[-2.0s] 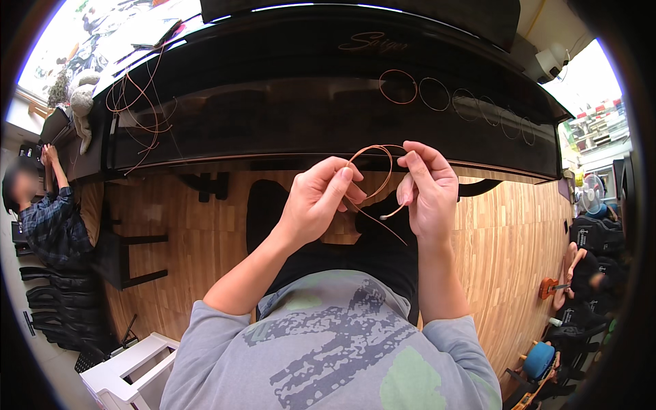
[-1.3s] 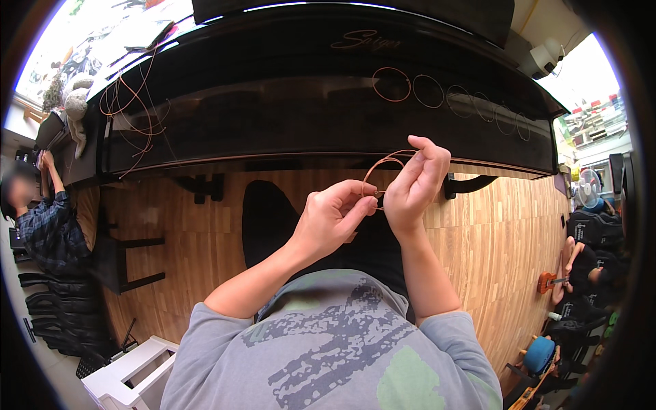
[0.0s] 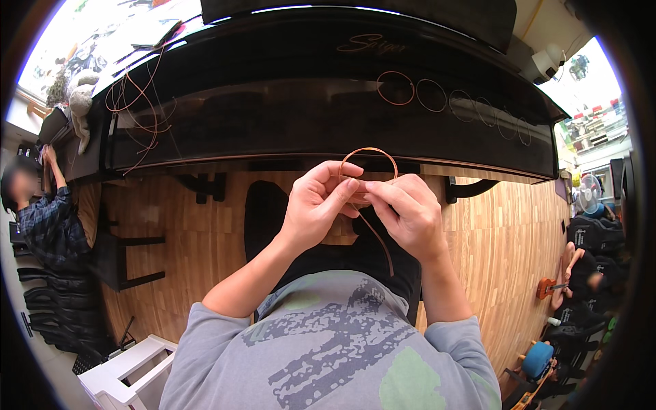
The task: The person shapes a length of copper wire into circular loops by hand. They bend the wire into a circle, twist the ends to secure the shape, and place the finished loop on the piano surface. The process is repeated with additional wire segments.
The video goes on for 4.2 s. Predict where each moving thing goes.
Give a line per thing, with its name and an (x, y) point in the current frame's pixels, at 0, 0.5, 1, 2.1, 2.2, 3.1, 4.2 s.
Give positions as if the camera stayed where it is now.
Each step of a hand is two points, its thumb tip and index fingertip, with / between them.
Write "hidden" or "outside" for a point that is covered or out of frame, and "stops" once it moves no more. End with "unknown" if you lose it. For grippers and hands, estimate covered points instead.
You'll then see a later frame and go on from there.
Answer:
copper wire coil: (369, 177) (372, 172) (372, 173) (354, 182) (356, 190) (387, 187) (358, 184)
left hand: (352, 181)/(357, 171) (364, 192)/(364, 179) (347, 177)/(356, 184) (336, 162)/(340, 186) (335, 161)/(340, 186) (328, 178)/(332, 188) (345, 159)/(348, 176)
right hand: (373, 197)/(373, 186) (390, 179)/(388, 164) (398, 173)/(389, 184) (367, 185)/(374, 181) (375, 180)/(381, 176) (404, 158)/(413, 173) (389, 189)/(382, 167)

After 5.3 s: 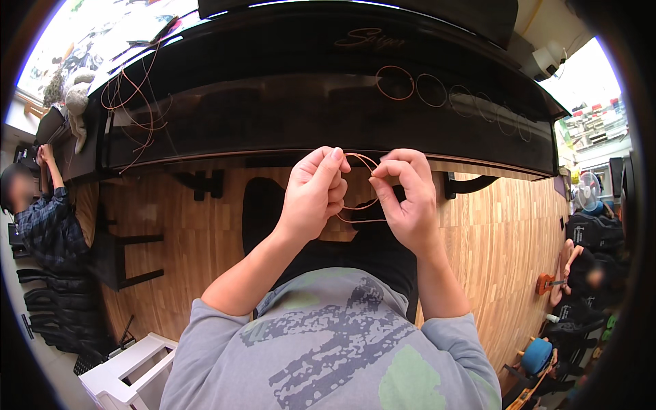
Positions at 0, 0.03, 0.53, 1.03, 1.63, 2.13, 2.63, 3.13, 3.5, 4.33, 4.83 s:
copper wire coil: (356, 182) (357, 183) (357, 184) (361, 179) (368, 177) (382, 196) (365, 198) (358, 204) (354, 198) (349, 202) (357, 192)
left hand: (337, 150)/(341, 170) (337, 149)/(340, 170) (347, 163)/(347, 177) (336, 162)/(350, 172) (345, 167)/(356, 167) (348, 173)/(356, 169) (357, 177)/(355, 172) (361, 177)/(357, 177) (350, 176)/(348, 181) (347, 179)/(344, 186) (343, 174)/(344, 169)
right hand: (380, 174)/(382, 171) (382, 173)/(383, 170) (393, 178)/(391, 179) (387, 178)/(387, 179) (385, 170)/(391, 169) (391, 169)/(393, 169) (385, 176)/(384, 177) (371, 184)/(374, 185) (386, 181)/(394, 175) (379, 181)/(374, 187) (374, 177)/(370, 185)

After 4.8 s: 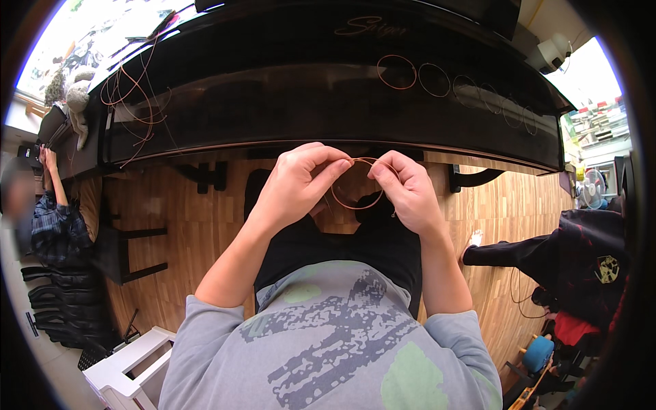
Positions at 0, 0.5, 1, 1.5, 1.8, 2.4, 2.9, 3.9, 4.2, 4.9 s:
copper wire coil: (357, 183) (356, 186) (367, 167) (361, 173) (361, 171) (364, 177) (367, 179) (380, 165) (364, 165) (354, 169)
left hand: (342, 165)/(344, 160) (349, 165)/(349, 159) (343, 173)/(346, 164) (344, 159)/(337, 147) (348, 158)/(356, 164) (345, 182)/(354, 182) (352, 161)/(356, 148) (340, 166)/(343, 165) (339, 156)/(341, 158) (333, 148)/(342, 148)
right hand: (375, 168)/(370, 177) (369, 171)/(369, 170) (386, 153)/(383, 153) (380, 162)/(367, 167) (385, 159)/(370, 166) (389, 158)/(374, 164) (383, 170)/(368, 174) (404, 152)/(392, 152) (390, 158)/(378, 149) (386, 165)/(379, 158)

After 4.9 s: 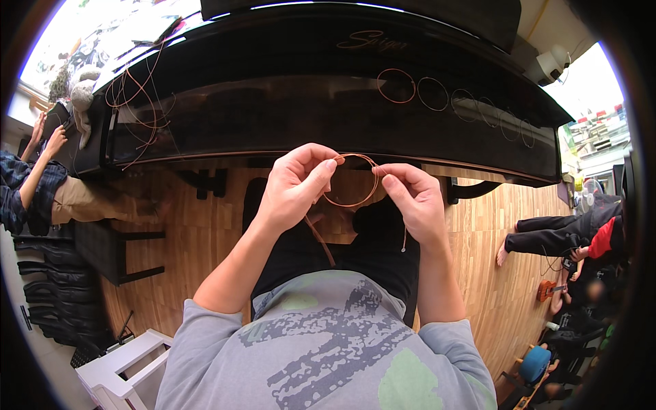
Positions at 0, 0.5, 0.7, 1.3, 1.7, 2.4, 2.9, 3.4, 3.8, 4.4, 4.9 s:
copper wire coil: (352, 180) (363, 190) (370, 182) (366, 166) (367, 166) (365, 166) (363, 163) (353, 175) (346, 174) (380, 168) (353, 194)
left hand: (332, 160)/(340, 160) (339, 174)/(346, 176) (324, 168)/(334, 167) (301, 168)/(304, 161) (323, 167)/(316, 150) (314, 175)/(306, 174) (322, 181)/(317, 172) (345, 174)/(328, 182) (328, 164)/(331, 151) (322, 182)/(328, 188) (353, 163)/(362, 164)
right hand: (383, 178)/(376, 171) (386, 176)/(382, 169) (394, 169)/(392, 159) (404, 165)/(405, 151) (398, 162)/(403, 144) (394, 160)/(399, 141) (397, 160)/(402, 142) (373, 176)/(374, 161) (367, 180)/(364, 170) (402, 160)/(393, 153) (369, 177)/(365, 165)

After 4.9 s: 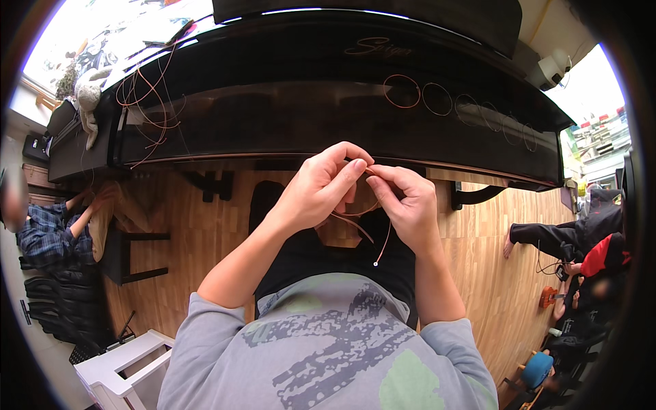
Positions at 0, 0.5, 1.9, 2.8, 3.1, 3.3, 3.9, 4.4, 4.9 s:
copper wire coil: (359, 195) (356, 181) (356, 180) (370, 175) (376, 188) (375, 187) (360, 190) (359, 189) (374, 190)
left hand: (359, 165)/(367, 166) (344, 152)/(349, 154) (341, 152)/(354, 155) (354, 167)/(358, 168) (364, 185)/(366, 188) (355, 179)/(357, 188) (352, 168)/(360, 178) (349, 161)/(353, 178) (347, 167)/(346, 181)
right hand: (374, 179)/(370, 167) (386, 203)/(377, 189) (401, 174)/(392, 173) (394, 170)/(388, 159) (388, 170)/(391, 167) (397, 168)/(402, 165) (379, 177)/(381, 166) (383, 181)/(376, 174) (396, 168)/(393, 173)

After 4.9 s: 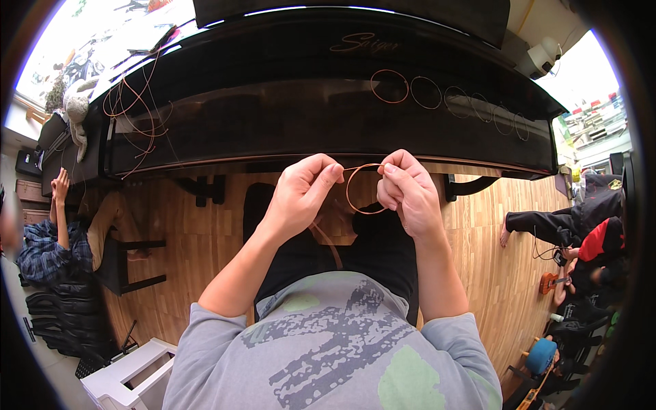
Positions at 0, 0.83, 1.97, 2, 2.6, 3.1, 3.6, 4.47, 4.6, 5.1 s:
copper wire coil: (367, 189) (368, 162) (346, 160) (349, 162) (351, 171) (357, 186) (357, 180) (372, 177) (386, 170) (359, 179)
left hand: (338, 166)/(338, 180) (292, 193)/(300, 190) (308, 159)/(319, 156) (309, 161)/(320, 157) (312, 174)/(315, 159) (330, 183)/(337, 180) (322, 172)/(335, 170) (311, 179)/(322, 188) (294, 182)/(305, 192) (327, 184)/(322, 152)
right hand: (389, 165)/(385, 170) (410, 150)/(405, 154) (403, 155)/(396, 157) (407, 153)/(400, 154) (410, 155)/(406, 157) (383, 169)/(400, 146) (375, 186)/(372, 181) (392, 167)/(388, 167) (408, 159)/(404, 158) (376, 178)/(374, 171)

